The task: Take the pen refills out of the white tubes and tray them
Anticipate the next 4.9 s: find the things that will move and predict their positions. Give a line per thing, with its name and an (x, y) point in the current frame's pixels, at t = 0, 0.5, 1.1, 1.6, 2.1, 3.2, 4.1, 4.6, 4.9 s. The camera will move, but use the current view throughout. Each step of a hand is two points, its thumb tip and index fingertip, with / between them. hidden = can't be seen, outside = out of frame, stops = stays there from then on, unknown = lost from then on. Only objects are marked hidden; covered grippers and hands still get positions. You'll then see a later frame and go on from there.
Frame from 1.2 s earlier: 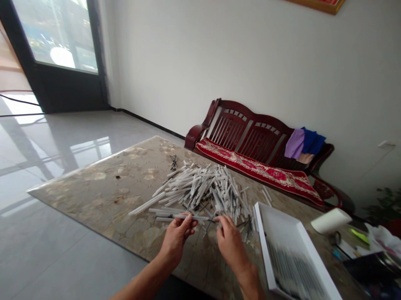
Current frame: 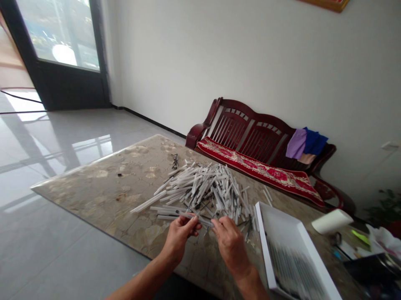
translucent white pen tube: (198, 220) (197, 227) (228, 219) (251, 225) (267, 229) hidden hidden hidden hidden
thin dark pen refill: hidden hidden hidden hidden hidden (244, 226) (235, 218) (222, 219) (220, 219)
left hand: (200, 217)/(197, 219) (200, 223)/(196, 224) (215, 235)/(212, 230) (193, 223)/(196, 222) (192, 223)/(195, 225) (194, 214)/(194, 218) (190, 211)/(187, 211) stops
right hand: (216, 226)/(209, 225) (210, 233)/(208, 240) (238, 216)/(233, 217) unknown

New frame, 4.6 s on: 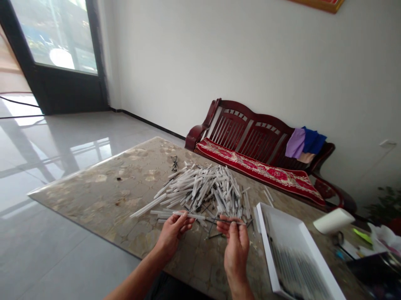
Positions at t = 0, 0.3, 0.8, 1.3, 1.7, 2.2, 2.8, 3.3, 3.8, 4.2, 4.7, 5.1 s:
translucent white pen tube: (189, 215) (189, 215) (189, 216) (188, 216) (190, 217) (191, 217) (192, 218) (192, 220) stops
thin dark pen refill: (224, 221) (222, 221) (210, 223) hidden hidden hidden hidden hidden hidden hidden hidden hidden
small dark pen tip: hidden hidden hidden hidden (217, 216) (209, 220) (209, 221) hidden hidden hidden hidden hidden
left hand: (190, 213)/(187, 214) (191, 213)/(187, 214) (188, 214)/(185, 214) (187, 216)/(185, 213) (191, 216)/(187, 215) (191, 217)/(188, 216) (192, 217)/(189, 217) (192, 218)/(190, 218) stops
right hand: (233, 221)/(227, 220) (231, 222)/(226, 220) (213, 225)/(209, 220) (221, 217)/(217, 216) (216, 217)/(214, 215) (209, 223)/(207, 220) (210, 224)/(207, 221) (209, 222)/(206, 231) (210, 221)/(205, 229) (209, 223)/(205, 228) (210, 224)/(206, 235) (209, 223)/(203, 236)

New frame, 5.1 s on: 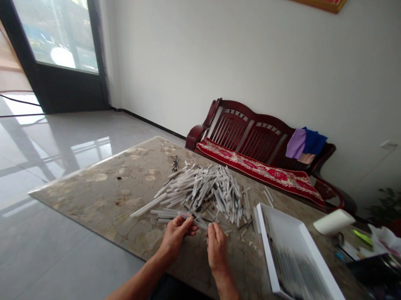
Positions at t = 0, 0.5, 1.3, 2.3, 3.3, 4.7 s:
translucent white pen tube: (194, 222) (186, 218) (185, 229) (197, 231) (196, 220) (256, 213)
left hand: (194, 218)/(193, 220) (189, 212)/(192, 218) (190, 223)/(194, 222) (194, 215)/(177, 194) (191, 214)/(187, 216) (209, 227)/(208, 220)
right hand: (209, 223)/(204, 236) (220, 206)/(216, 205) (228, 212)/(220, 211) (198, 236)/(196, 233) (212, 227)/(211, 225) (259, 211)/(253, 211)

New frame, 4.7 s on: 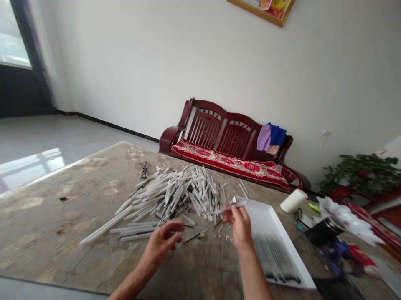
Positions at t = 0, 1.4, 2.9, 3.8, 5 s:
translucent white pen tube: hidden hidden (162, 224) (173, 238) (160, 236)
thin dark pen refill: hidden hidden (221, 232) (194, 229) hidden
left hand: (183, 233)/(182, 225) (169, 235)/(173, 236) (163, 228)/(169, 228) (169, 242)/(176, 236) (157, 242)/(163, 236)
right hand: (232, 205)/(228, 206) (222, 208)/(222, 203) (225, 228)/(219, 229) (202, 228)/(198, 230) (193, 210)/(187, 211)

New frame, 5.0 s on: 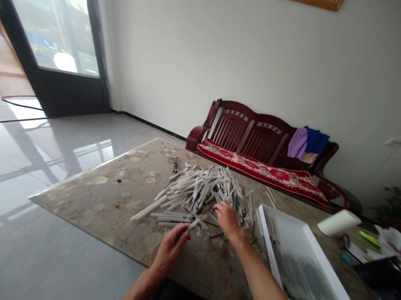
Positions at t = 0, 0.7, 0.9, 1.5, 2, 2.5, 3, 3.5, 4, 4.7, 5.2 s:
translucent white pen tube: (190, 227) (192, 227) (193, 227) (197, 229) (198, 230) (202, 235) (205, 221) (199, 224) (198, 225) (199, 228) (204, 229)
small dark pen tip: hidden hidden (217, 208) (210, 223) (210, 225) hidden hidden hidden hidden hidden hidden
left hand: (189, 232)/(193, 229) (191, 233)/(195, 230) (192, 232)/(194, 229) (195, 232)/(199, 231) (195, 234)/(200, 232) (197, 237)/(200, 236) (190, 223)/(186, 211) (199, 223)/(199, 230) (199, 224)/(199, 229) (202, 226)/(202, 232) (206, 227)/(204, 233)
right hand: (218, 209)/(212, 209) (217, 207)/(213, 208) (217, 205)/(213, 206) (211, 221)/(210, 221) (209, 221)/(207, 222) (215, 227)/(213, 238) (226, 226)/(221, 232) (223, 227)/(214, 244) (221, 230)/(214, 237) (222, 230)/(216, 246) (214, 235)/(211, 244)

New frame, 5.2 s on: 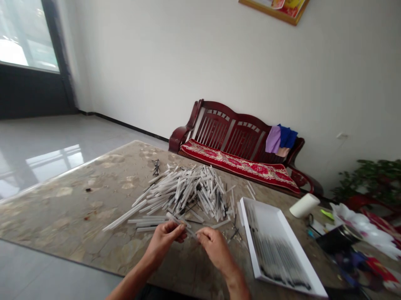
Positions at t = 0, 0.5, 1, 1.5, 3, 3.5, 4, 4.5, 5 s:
translucent white pen tube: (186, 228) (260, 225) hidden hidden hidden hidden hidden hidden hidden
thin dark pen refill: hidden hidden hidden hidden (194, 215) (186, 220) (183, 213) hidden hidden
left hand: (187, 226)/(185, 232) (183, 220)/(185, 221) (185, 223)/(187, 225) (185, 225)/(188, 226) (165, 210)/(165, 214) (168, 210)/(166, 215) (168, 210)/(165, 213) (169, 211)/(165, 211) (172, 214)/(168, 213)
right hand: (195, 232)/(193, 242) (259, 218)/(257, 224) (242, 212)/(241, 213) unknown

